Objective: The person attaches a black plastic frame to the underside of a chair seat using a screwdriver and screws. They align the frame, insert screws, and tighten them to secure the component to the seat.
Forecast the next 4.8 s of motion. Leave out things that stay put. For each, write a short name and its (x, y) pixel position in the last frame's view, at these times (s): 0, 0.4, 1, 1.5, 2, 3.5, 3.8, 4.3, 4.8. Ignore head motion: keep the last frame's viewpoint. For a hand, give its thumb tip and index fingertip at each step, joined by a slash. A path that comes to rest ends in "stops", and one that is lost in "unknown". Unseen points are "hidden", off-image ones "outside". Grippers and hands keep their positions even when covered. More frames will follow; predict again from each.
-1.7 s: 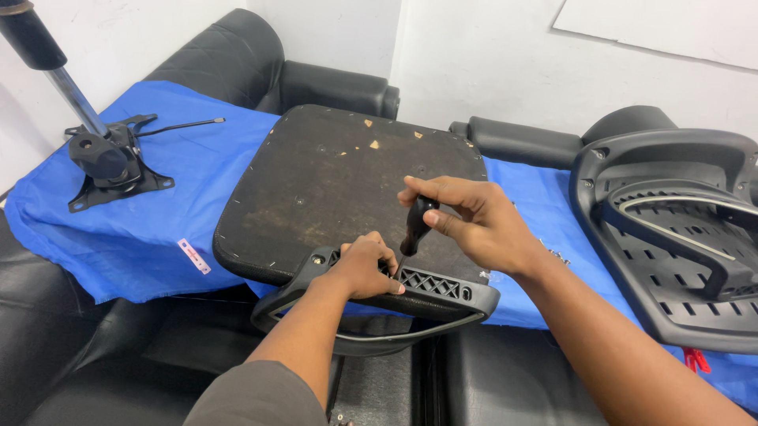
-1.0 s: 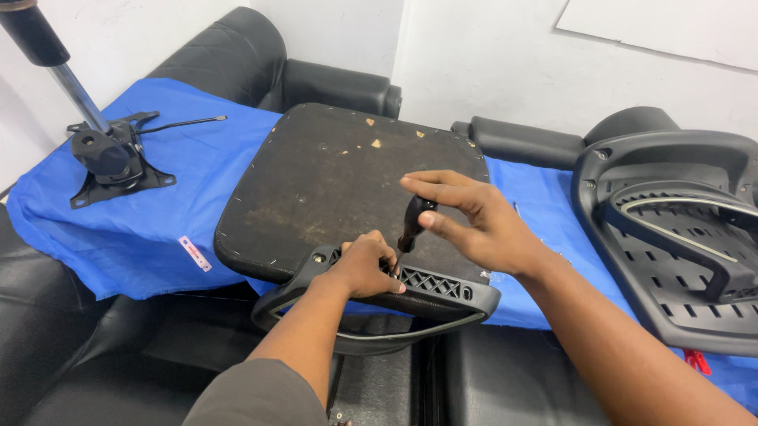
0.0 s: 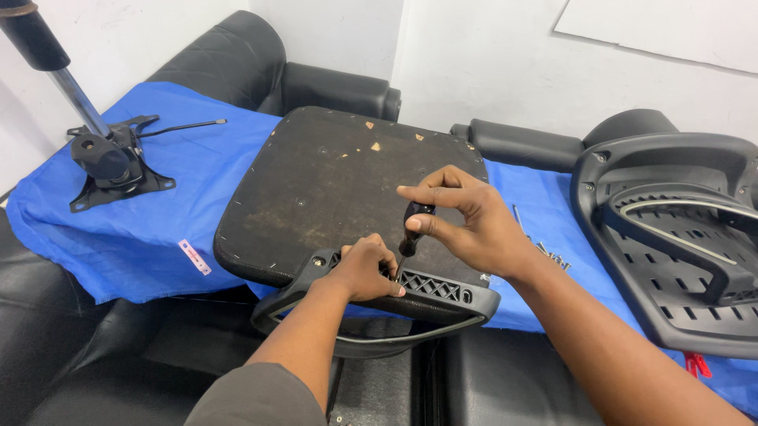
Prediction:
large black-handled screwdriver: (410, 241) (408, 240) (417, 238) (463, 215) (433, 240) (421, 249) stops
small metal screw: hidden (394, 281) (397, 282) hidden hidden (506, 260) (545, 271) (557, 271) (553, 267)
left hand: (401, 298)/(393, 281) (402, 298)/(393, 284) (396, 290)/(394, 283) (391, 279)/(394, 277) (398, 261)/(395, 259) (438, 269)/(437, 267) (436, 272)/(435, 270) stops
right hand: (418, 224)/(400, 193) (423, 218)/(401, 188) (424, 221)/(415, 184) (487, 205)/(498, 185) (465, 263)/(475, 246) (502, 259)/(505, 256) (544, 272)/(548, 270) (560, 274)/(562, 270) (555, 267)/(557, 258)

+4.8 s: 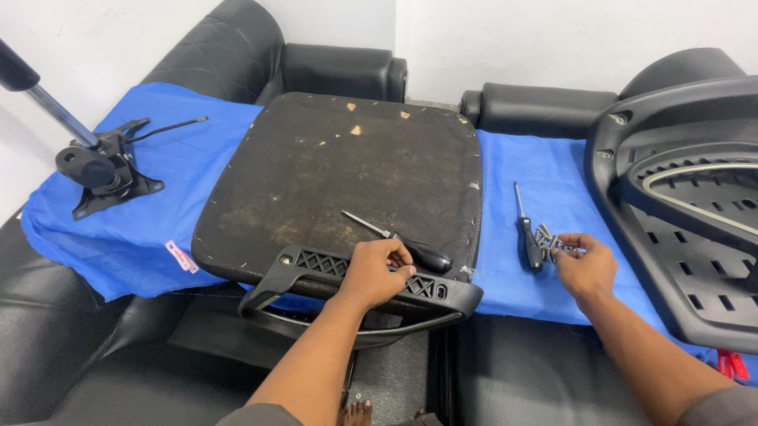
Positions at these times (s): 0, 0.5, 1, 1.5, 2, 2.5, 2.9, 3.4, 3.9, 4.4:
large black-handled screwdriver: (399, 240) (399, 240) (398, 240) (336, 225) (283, 230) (257, 228) (249, 228) (274, 215) (252, 224) (264, 220)
left hand: (412, 269)/(409, 267) (407, 273)/(404, 275) (329, 263)/(321, 249) (283, 260)/(284, 242) (282, 259)/(283, 252) (280, 261)/(280, 255) (275, 268)/(276, 253) (276, 268)/(277, 251) (279, 263)/(279, 251) (279, 261)/(282, 255)
right hand: (557, 251)/(561, 241) (440, 252)/(447, 235) (422, 263)/(428, 242) (354, 230)/(354, 205) (288, 233)/(272, 201) (246, 223)/(235, 181) (218, 223)/(222, 189) (261, 204)/(247, 160) (218, 220)/(214, 176) (218, 210)/(250, 172)

